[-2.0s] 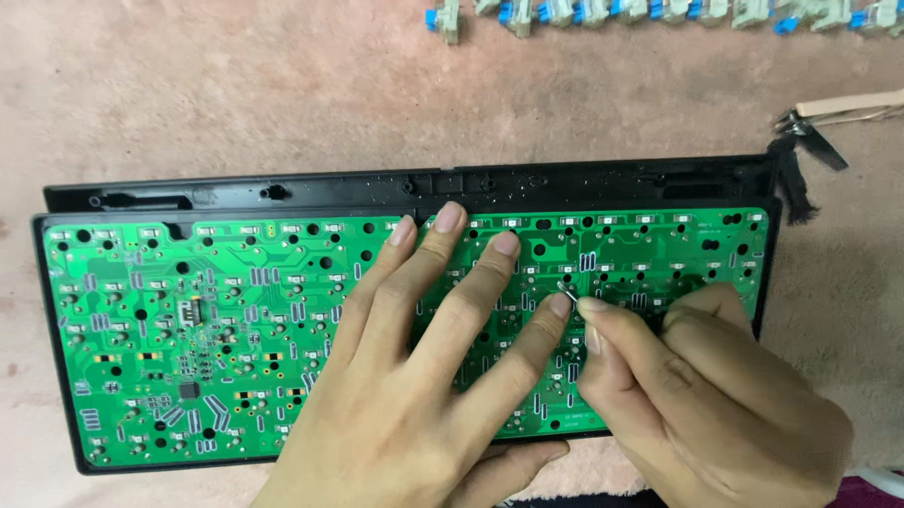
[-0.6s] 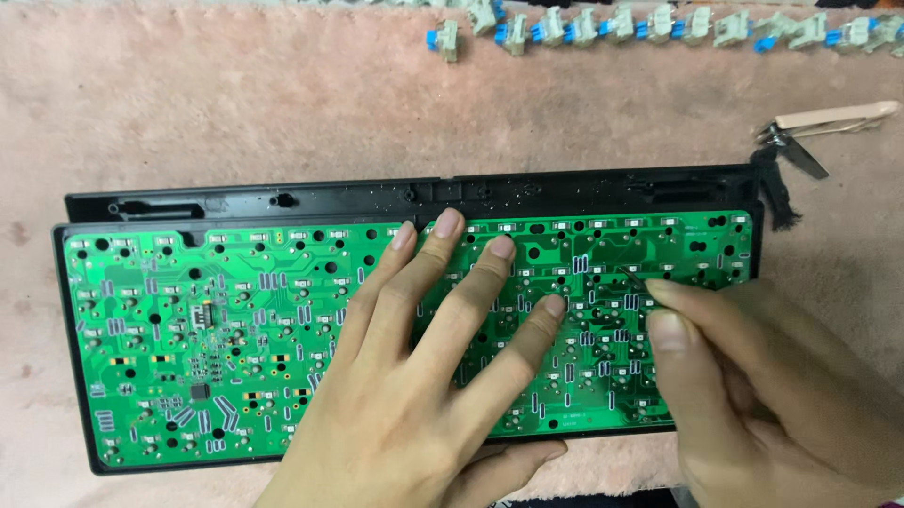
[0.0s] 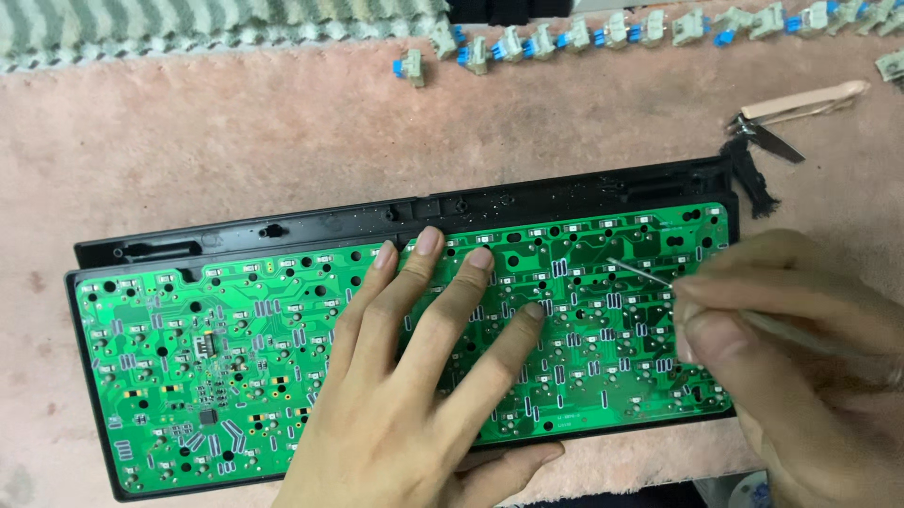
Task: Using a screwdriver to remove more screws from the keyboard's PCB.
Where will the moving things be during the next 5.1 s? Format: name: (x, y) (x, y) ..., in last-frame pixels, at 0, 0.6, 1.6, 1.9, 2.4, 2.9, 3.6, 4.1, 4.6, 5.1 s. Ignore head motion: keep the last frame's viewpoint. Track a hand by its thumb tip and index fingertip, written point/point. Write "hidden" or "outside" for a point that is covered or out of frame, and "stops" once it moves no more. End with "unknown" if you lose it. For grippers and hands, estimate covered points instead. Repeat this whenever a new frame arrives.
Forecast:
small silver precision screwdriver: (727, 308) (807, 289) (686, 263) (649, 263) (639, 259) (641, 257) (644, 262) (656, 260) stops
left hand: (568, 448)/(538, 311) (571, 448)/(535, 307) (529, 472)/(525, 305) (542, 457)/(519, 315) (546, 451)/(528, 302) (547, 441)/(531, 294) (524, 449)/(533, 291) (520, 457)/(534, 292) (530, 448)/(496, 315) (537, 449)/(498, 316)
right hand: (706, 317)/(686, 294) (764, 277)/(718, 254) (615, 269)/(653, 251) (592, 273)/(638, 250) (585, 272)/(640, 248) (587, 272)/(643, 249) (587, 274)/(643, 255) (604, 264)/(653, 256) (588, 267)/(646, 258) (590, 267)/(650, 251)

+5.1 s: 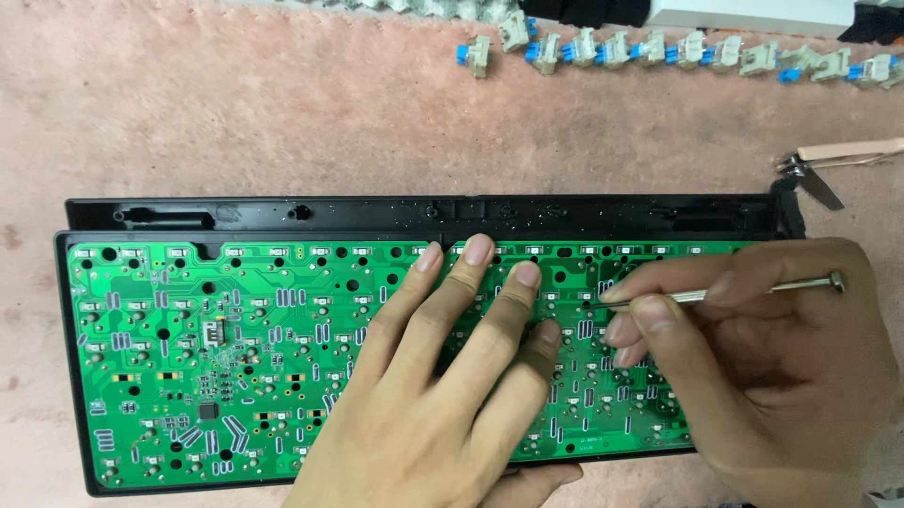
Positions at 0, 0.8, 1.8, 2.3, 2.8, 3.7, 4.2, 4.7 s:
small silver precision screwdriver: (718, 294) (745, 300) (742, 288) (736, 293) (734, 297) (731, 303) (727, 311) (787, 285)
left hand: (599, 485)/(546, 334) (610, 478)/(547, 335) (622, 475)/(559, 328) (620, 477)/(556, 326) (623, 475)/(560, 326) (622, 479)/(558, 326) (623, 482)/(557, 329) (601, 502)/(555, 336)
right hand: (646, 294)/(720, 287) (668, 301)/(743, 299) (674, 283)/(736, 276) (665, 289)/(746, 286) (669, 293)/(737, 285) (661, 299)/(738, 294) (656, 305)/(726, 298) (724, 267)/(813, 283)

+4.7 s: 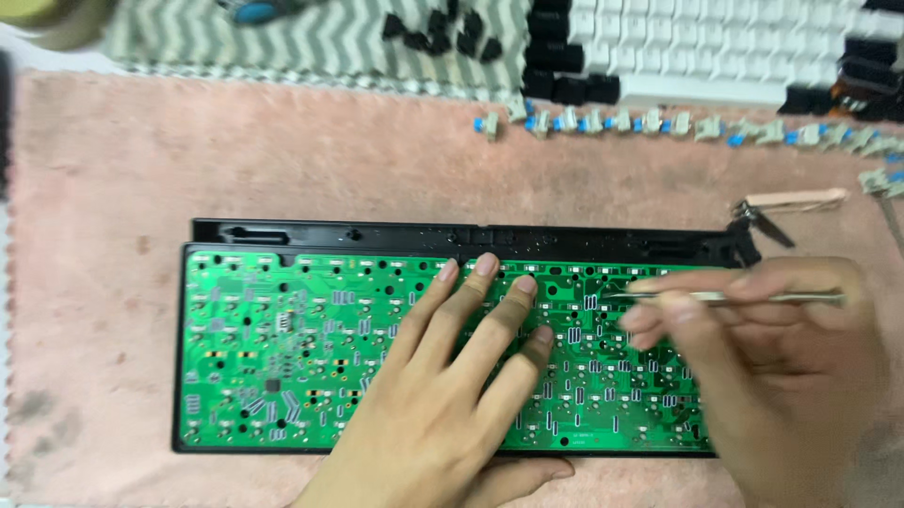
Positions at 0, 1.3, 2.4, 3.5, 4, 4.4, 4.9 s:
small silver precision screwdriver: (723, 296) hidden hidden outside (640, 321) (670, 317) (638, 321)
green keyboard PCB in black frame: (459, 353) (459, 374) (437, 371) (434, 362) (428, 355) (433, 359) (445, 367)
black fabric scrap: (743, 238) (752, 240) hidden (794, 253) stops
left hand: (579, 472)/(543, 339) (479, 503)/(526, 365) outside/(507, 364) (519, 467)/(497, 348) (510, 419)/(517, 338) (515, 421)/(528, 337) (524, 433)/(530, 342)
right hand: (676, 284)/(740, 294) (754, 266)/(768, 239) (622, 304)/(582, 304) outside/(883, 326) (658, 344)/(651, 268) (642, 320)/(621, 286) (604, 313)/(578, 304)

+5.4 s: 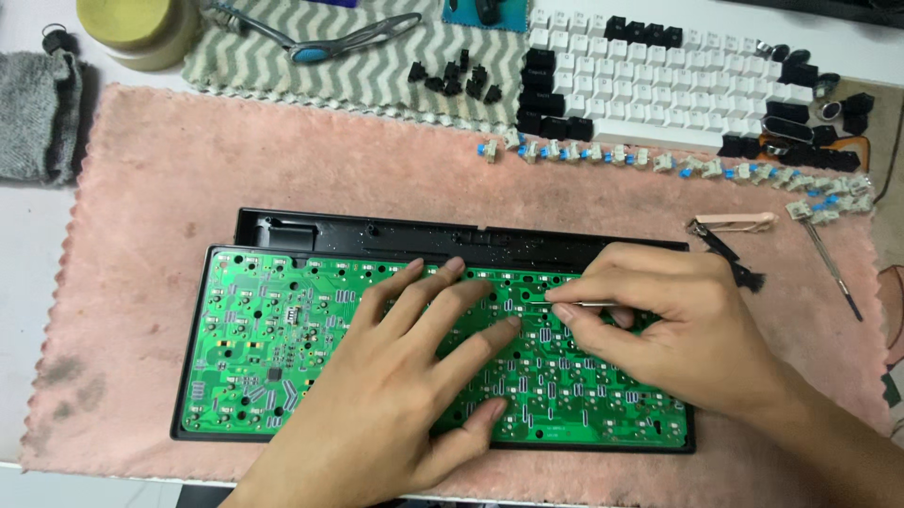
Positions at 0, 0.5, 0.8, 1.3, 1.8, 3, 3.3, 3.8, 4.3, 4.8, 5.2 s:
small silver precision screwdriver: (605, 303) (596, 319) (583, 320) (589, 322) (583, 322) (586, 316) (581, 316) (576, 314) (578, 316) (589, 305) (644, 258)
left hand: (508, 407)/(516, 329) (509, 389)/(507, 323) (512, 377)/(512, 317) (515, 378)/(510, 315) (516, 382)/(511, 317) (514, 385)/(506, 324) (512, 390)/(507, 321) (511, 388)/(507, 322) (509, 393)/(509, 320) (506, 402)/(506, 326) (509, 408)/(513, 330)
right hand: (559, 304)/(547, 295) (563, 305)/(545, 310) (561, 306)/(536, 305) (573, 294)/(549, 301) (569, 298)/(541, 308) (563, 306)/(538, 310) (551, 302)/(532, 309) (549, 298)/(530, 306) (547, 301)/(526, 307) (555, 298)/(534, 291) (610, 260)/(603, 236)

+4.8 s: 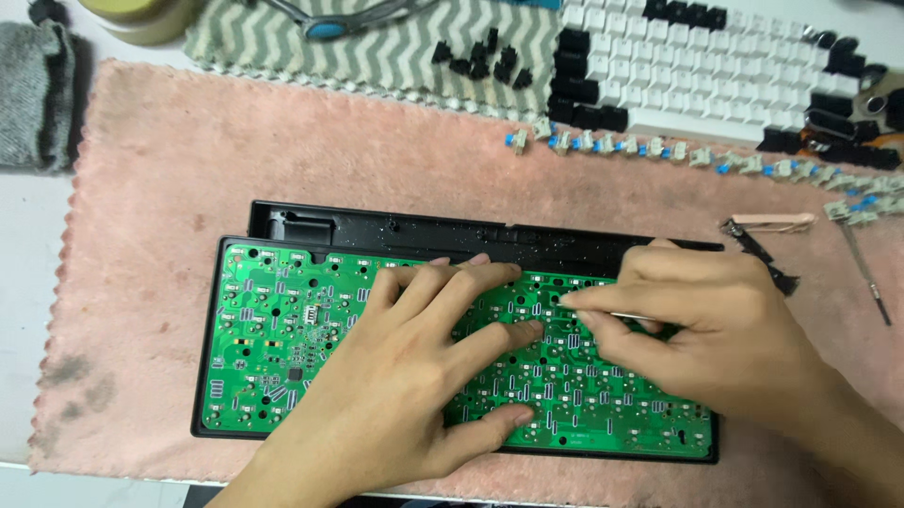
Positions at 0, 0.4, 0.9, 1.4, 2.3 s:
small silver precision screwdriver: (621, 315) (679, 265) (695, 261) (708, 213) (784, 323)
left hand: (534, 416)/(534, 336) (538, 424)/(543, 341) (537, 437)/(533, 353) (520, 450)/(496, 350) outside/(524, 374)
right hand: (584, 305)/(563, 297) (642, 265)/(635, 240) (666, 259)/(657, 246) (696, 224)/(692, 186) (763, 335)/(744, 311)

